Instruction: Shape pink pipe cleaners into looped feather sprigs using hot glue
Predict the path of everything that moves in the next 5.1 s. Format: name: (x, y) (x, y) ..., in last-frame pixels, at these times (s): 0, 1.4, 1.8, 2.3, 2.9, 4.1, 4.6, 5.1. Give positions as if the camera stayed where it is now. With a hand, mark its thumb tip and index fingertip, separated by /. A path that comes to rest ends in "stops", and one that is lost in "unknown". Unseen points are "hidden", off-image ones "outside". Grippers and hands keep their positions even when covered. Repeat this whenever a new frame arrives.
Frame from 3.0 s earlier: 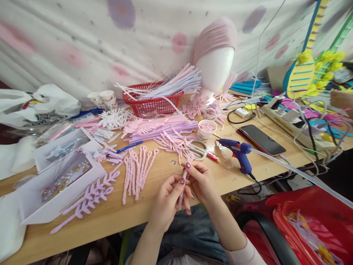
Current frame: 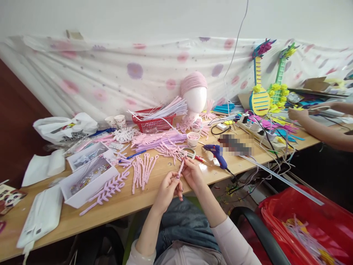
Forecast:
pink looped pipe cleaner sprig: (180, 172) (173, 165) (171, 161) stops
blue hot glue gun: (216, 152) (216, 152) (214, 150) (218, 151) (181, 154) (173, 149) (173, 147) (204, 143)
left hand: (181, 174)/(181, 177) (177, 159)/(177, 164) (174, 158)/(175, 160) stops

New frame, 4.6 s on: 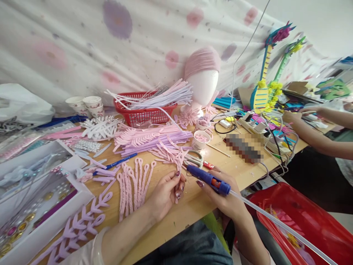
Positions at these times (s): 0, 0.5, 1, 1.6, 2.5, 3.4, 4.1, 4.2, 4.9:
pink looped pipe cleaner sprig: (179, 174) (177, 173) (177, 173) (177, 174) (170, 170) (167, 172) (178, 172) (180, 171) (181, 173)
blue hot glue gun: (210, 180) (232, 157) (235, 159) stops
short pink pipe cleaner piece: hidden hidden hidden hidden (183, 174) (184, 176) (190, 166) (190, 162) (188, 163)
left hand: (183, 174)/(182, 181) (181, 170)/(180, 177) (182, 171)/(180, 178) (181, 172)/(180, 178) (184, 172)/(179, 175) (181, 172)/(175, 173) (183, 172)/(180, 176) (184, 173)/(181, 179) (186, 175)/(183, 181)
right hand: (198, 181)/(205, 187) (227, 154)/(225, 165) (227, 176)/(233, 185) (202, 137)/(201, 140) (185, 175)/(188, 176) (191, 173)/(193, 180) (198, 168)/(197, 172) (196, 165)/(195, 168) (193, 163)/(193, 166)

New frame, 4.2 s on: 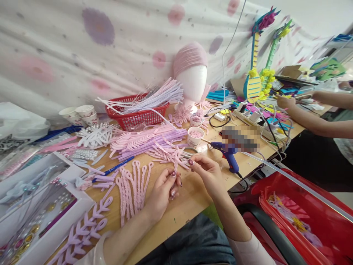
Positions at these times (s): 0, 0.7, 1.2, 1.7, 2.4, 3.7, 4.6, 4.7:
blue hot glue gun: (226, 151) (226, 151) (226, 151) (226, 151) (226, 151) (208, 174) stops
right hand: (190, 162)/(190, 165) (187, 160)/(188, 163) (188, 161)/(190, 164) (189, 161)/(191, 164) (201, 159)/(200, 163) (198, 179)/(198, 180) (195, 179)/(197, 182) (195, 180)/(200, 184)

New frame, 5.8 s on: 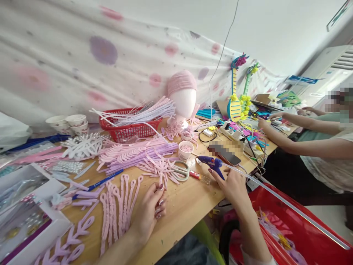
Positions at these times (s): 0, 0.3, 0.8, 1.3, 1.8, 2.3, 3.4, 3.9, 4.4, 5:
pink looped pipe cleaner sprig: (161, 183) (160, 184) (159, 185) (159, 186) (156, 184) (153, 184) (150, 184) (162, 182) (164, 182) (165, 184)
short pink pipe cleaner piece: hidden hidden hidden (186, 147) (169, 190) (167, 190) (167, 189) (171, 173) stops
right hand: (211, 170)/(220, 173) (201, 182)/(208, 190) (192, 146)/(188, 150) (191, 145)/(186, 146) (174, 187)/(171, 190) (176, 187)/(174, 190) (176, 187)/(176, 190) (176, 173)/(175, 176) stops

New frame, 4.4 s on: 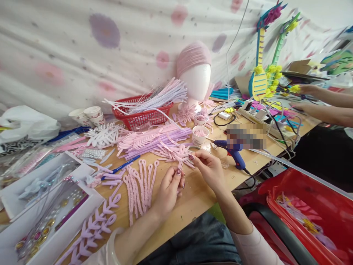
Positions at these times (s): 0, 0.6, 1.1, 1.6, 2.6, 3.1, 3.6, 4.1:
blue hot glue gun: (231, 149) (231, 149) (231, 149) (231, 149) (231, 149) (231, 147) (225, 158) (217, 178)
right hand: (190, 156)/(189, 160) (191, 155)/(190, 160) (191, 158)/(188, 155) (189, 159)/(186, 158) (205, 159)/(204, 161) (226, 152)/(232, 150) unknown

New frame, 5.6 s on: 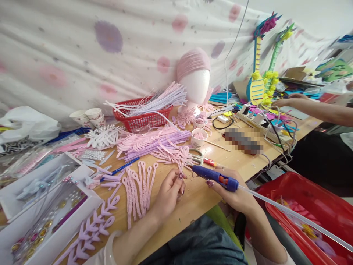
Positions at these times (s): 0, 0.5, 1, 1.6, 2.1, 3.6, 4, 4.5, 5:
pink looped pipe cleaner sprig: (181, 169) (179, 167) (178, 166) (171, 167) (169, 171) (168, 169) (172, 172) (169, 171) (169, 165)
blue hot glue gun: (217, 178) (228, 151) stops
short pink pipe cleaner piece: hidden hidden hidden (200, 131) (182, 174) (185, 177) (187, 177) (185, 176) (183, 175)
left hand: (184, 173)/(184, 180) (182, 173)/(180, 179) (181, 171)/(178, 178) (180, 170)/(173, 179) (181, 170)/(178, 175) (181, 171)/(175, 179) (185, 174)/(181, 181) (182, 172)/(178, 180) (173, 166)/(176, 173)
right hand: (206, 180)/(209, 186) (221, 148)/(224, 158) (222, 174)/(227, 180) (204, 130)/(203, 133) (184, 173)/(185, 179) (190, 170)/(196, 184) (190, 171)/(194, 184) (190, 172)/(188, 179) (192, 175)/(190, 176)

